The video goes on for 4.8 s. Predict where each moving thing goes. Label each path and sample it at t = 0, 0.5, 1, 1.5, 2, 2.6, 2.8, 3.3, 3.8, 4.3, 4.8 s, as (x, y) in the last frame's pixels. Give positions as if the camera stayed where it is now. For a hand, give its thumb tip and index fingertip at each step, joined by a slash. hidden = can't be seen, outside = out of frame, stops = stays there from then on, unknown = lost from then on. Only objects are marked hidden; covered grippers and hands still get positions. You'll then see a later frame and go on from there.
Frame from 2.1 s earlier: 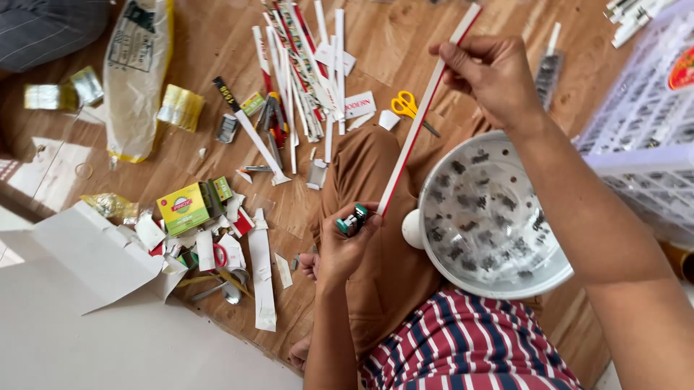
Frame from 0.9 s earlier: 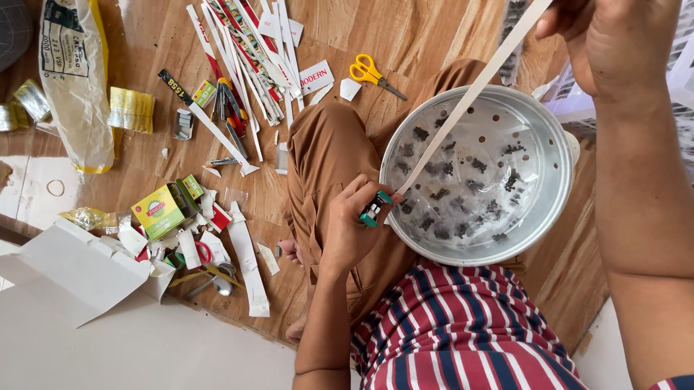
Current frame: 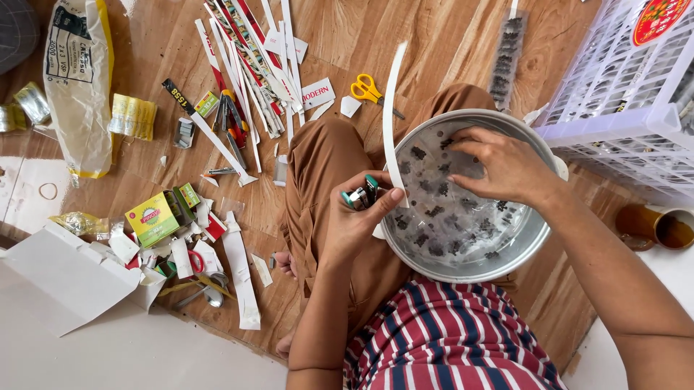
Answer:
small green stapler: (360, 195) (408, 191) (373, 183) (389, 190) (389, 184) (386, 183) (393, 177) (410, 197) stops
long white cardboard strip: (388, 117) (426, 111) (369, 123) (390, 142) (396, 133) (391, 135) (393, 131) (400, 141) (405, 154) (404, 148) (395, 138)
small clear packet of dark bits: hidden (463, 175) (453, 186) (427, 200) (431, 198) (430, 195) (428, 193) (439, 203) (442, 200) (442, 201) (433, 206)
left hand: (405, 191)/(397, 180) (446, 190)/(441, 184) (425, 173)/(415, 174) (431, 190)/(420, 191) (432, 184)/(422, 184) (429, 179)/(419, 181) (423, 193)/(399, 141) (438, 215)/(423, 174) (445, 212)/(430, 175) (443, 211)/(430, 176) (436, 209)/(424, 181)
right hand: (456, 173)/(453, 156) (468, 161)/(462, 135) (462, 191)/(462, 183) (429, 190)/(431, 183) (430, 188)/(431, 184) (431, 184)/(430, 182) (433, 179)/(433, 179) (441, 186)/(443, 186) (442, 181)/(446, 180) (440, 184)/(442, 182) (434, 183)/(435, 182)

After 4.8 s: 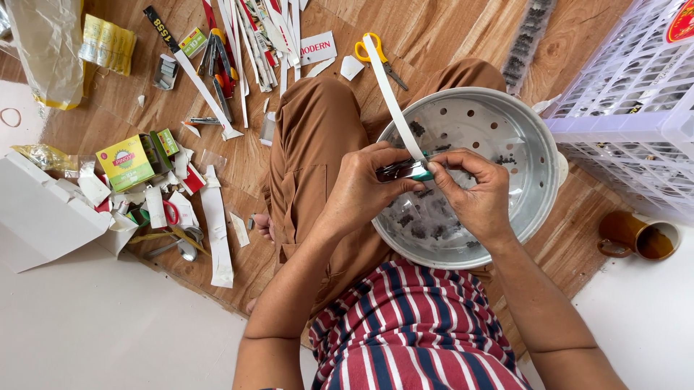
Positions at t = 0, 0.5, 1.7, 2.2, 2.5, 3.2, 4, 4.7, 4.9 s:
small green stapler: (404, 171) (403, 180) (378, 146) (327, 158) (314, 161) (385, 168) (386, 159) (395, 164) (396, 163)
long white cardboard strip: (394, 106) (396, 113) (388, 73) (327, 77) (322, 106) (403, 96) (398, 115) (388, 119) (388, 118)
small clear packet of dark bits: (424, 186) hidden hidden (367, 165) (352, 175) hidden hidden hidden hidden
small clear packet of dark bits: hidden hidden hidden hidden (416, 165) (437, 164) (432, 175) (436, 175) (437, 173)
left hand: (427, 190)/(419, 159) (415, 197)/(413, 168) (415, 153)/(399, 149) (371, 151)/(361, 154) (355, 159)/(346, 161) (428, 174)/(415, 176) (425, 164)/(405, 180) (431, 169)/(406, 188) (434, 169)/(411, 185)
right hand: (429, 162)/(430, 161) (412, 189)/(419, 162) (442, 153)/(449, 135) (391, 178)/(408, 158) (413, 165)/(411, 164) (443, 158)/(444, 150) (421, 190)/(426, 161) (424, 180)/(426, 179) (426, 179)/(430, 179)

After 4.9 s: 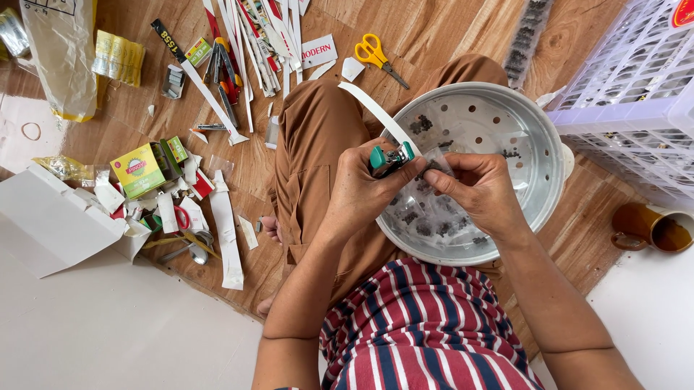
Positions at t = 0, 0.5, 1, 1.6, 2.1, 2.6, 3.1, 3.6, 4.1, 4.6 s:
small green stapler: (390, 159) (389, 157) (391, 152) (386, 154) (393, 154) (415, 184) (416, 183) (378, 173) (342, 184) (379, 187)
long white cardboard strip: (381, 115) (413, 123) (406, 129) (395, 128) (396, 127) (401, 135) (404, 116) (389, 131) (349, 137) (394, 118)
small clear packet of dark bits: (433, 168) (444, 162) (439, 171) (439, 169) (438, 167) (445, 174) (443, 177) (411, 195) (388, 209) hidden
small clear packet of dark bits: hidden hidden hidden hidden hidden hidden hidden hidden (451, 148) (439, 178)
left hand: (427, 163)/(405, 181) (398, 175)/(393, 134) (439, 162)/(408, 140) (435, 158)/(404, 144) (421, 163)/(398, 138) (426, 196)/(420, 169) (425, 191)/(423, 175) (414, 187)/(397, 177) (390, 189)/(378, 184) (419, 193)/(409, 195)
right hand: (423, 175)/(427, 174) (435, 163)/(437, 164) (433, 177)/(433, 176) (433, 174)/(433, 176) (434, 171)/(435, 175) (438, 179)/(438, 180) (431, 185)/(433, 171) (421, 194)/(427, 187) (461, 139)/(458, 139) (450, 175)/(446, 158)

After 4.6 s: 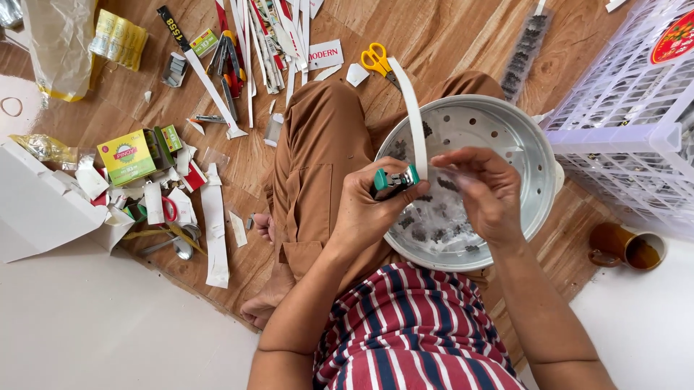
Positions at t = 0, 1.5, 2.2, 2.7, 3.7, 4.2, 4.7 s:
small green stapler: (394, 181) (404, 167) (410, 178) (420, 195) (369, 169) (347, 176) (360, 185)
long white cardboard strip: (414, 115) (410, 117) (423, 136) (408, 142) (380, 119) (349, 128) (357, 120)
small clear packet of dark bits: (448, 179) (446, 175) (453, 181) (449, 183) (411, 198) (393, 205) hidden
left hand: (432, 189)/(422, 190) (447, 172)/(435, 174) (418, 191)/(411, 158) (435, 208)/(427, 182) (412, 176)/(401, 170) (393, 180)/(382, 173) (398, 190)/(388, 184)
right hand: (458, 176)/(455, 160) (435, 187)/(433, 185) (445, 182)/(445, 182) (440, 193)/(439, 191) (440, 172)/(447, 147) (456, 150)/(455, 134) (429, 161)/(443, 135)

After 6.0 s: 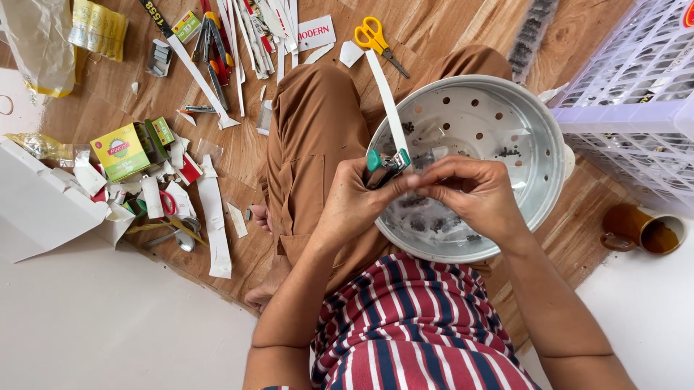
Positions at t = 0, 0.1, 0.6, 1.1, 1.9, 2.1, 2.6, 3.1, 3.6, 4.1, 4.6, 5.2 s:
small green stapler: (386, 167) (387, 168) (377, 163) (375, 166) (404, 186) (403, 177) (381, 165) (394, 167) (406, 194) (406, 194) (363, 174) (369, 166)
long white cardboard strip: (387, 103) (370, 107) (363, 98) (368, 106) (402, 119) (407, 118) (399, 123) (396, 122) (397, 127) (401, 115) (334, 95) (357, 83)
small clear packet of dark bits: (419, 180) (415, 183) (416, 181) (419, 181) (442, 183) (446, 183) (438, 184) (436, 184) (437, 187) (435, 192) (392, 193) (387, 197)
left hand: (425, 179)/(406, 188) (436, 185)/(410, 187) (414, 165)/(400, 170) (413, 170)/(398, 177) (407, 200)/(405, 177) (408, 194)/(404, 173) (414, 180)/(395, 165) (414, 191)/(399, 156) (413, 204)/(413, 178) (410, 203)/(412, 186) (400, 180)/(387, 175) (399, 181)/(384, 162)
right hand: (415, 189)/(417, 182) (413, 183)/(415, 173) (401, 205)/(405, 184) (403, 185)/(406, 188) (431, 188)/(432, 186) (433, 189)/(434, 185) (425, 190)/(427, 185) (425, 191)/(427, 184) (421, 197)/(424, 190) (417, 203)/(424, 184) (432, 172)/(422, 158) (435, 162)/(429, 156)

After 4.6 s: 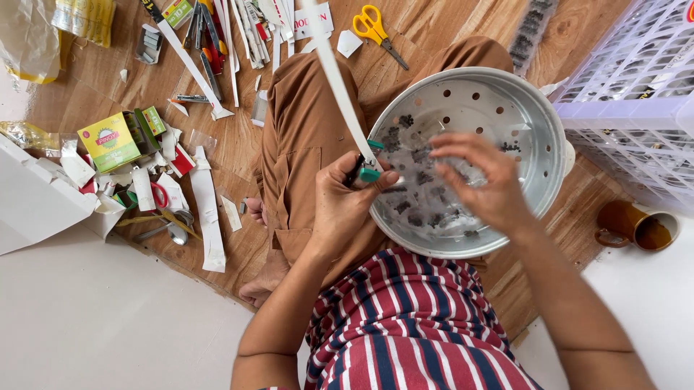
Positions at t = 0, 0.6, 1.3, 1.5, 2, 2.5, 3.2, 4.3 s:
small green stapler: (365, 167) (372, 160) (382, 163) (366, 158) (375, 160) (371, 157) (337, 157) (378, 172)
long white cardboard strip: (336, 85) (361, 72) (360, 82) (340, 90) (346, 103) (320, 102) (319, 136) (384, 108)
small clear packet of dark bits: (395, 187) (390, 191) (409, 201) (403, 194) hidden hidden hidden hidden
small clear packet of dark bits: hidden (423, 157) (417, 163) (415, 168) (410, 178) (415, 181) (423, 181) (423, 179)
left hand: (404, 174)/(390, 168) (403, 175)/(387, 155) (416, 174)/(401, 175) (397, 171)/(383, 171) (411, 182)/(387, 164) (407, 167)/(382, 147) (380, 160)/(346, 137) (416, 172)/(404, 183)
right hand: (436, 166)/(426, 152) (440, 156)/(433, 149) (425, 166)/(427, 153) (457, 178)/(457, 171) (411, 179)/(412, 173) (403, 186)/(403, 182) (405, 187)/(407, 186) (407, 187)/(406, 180)

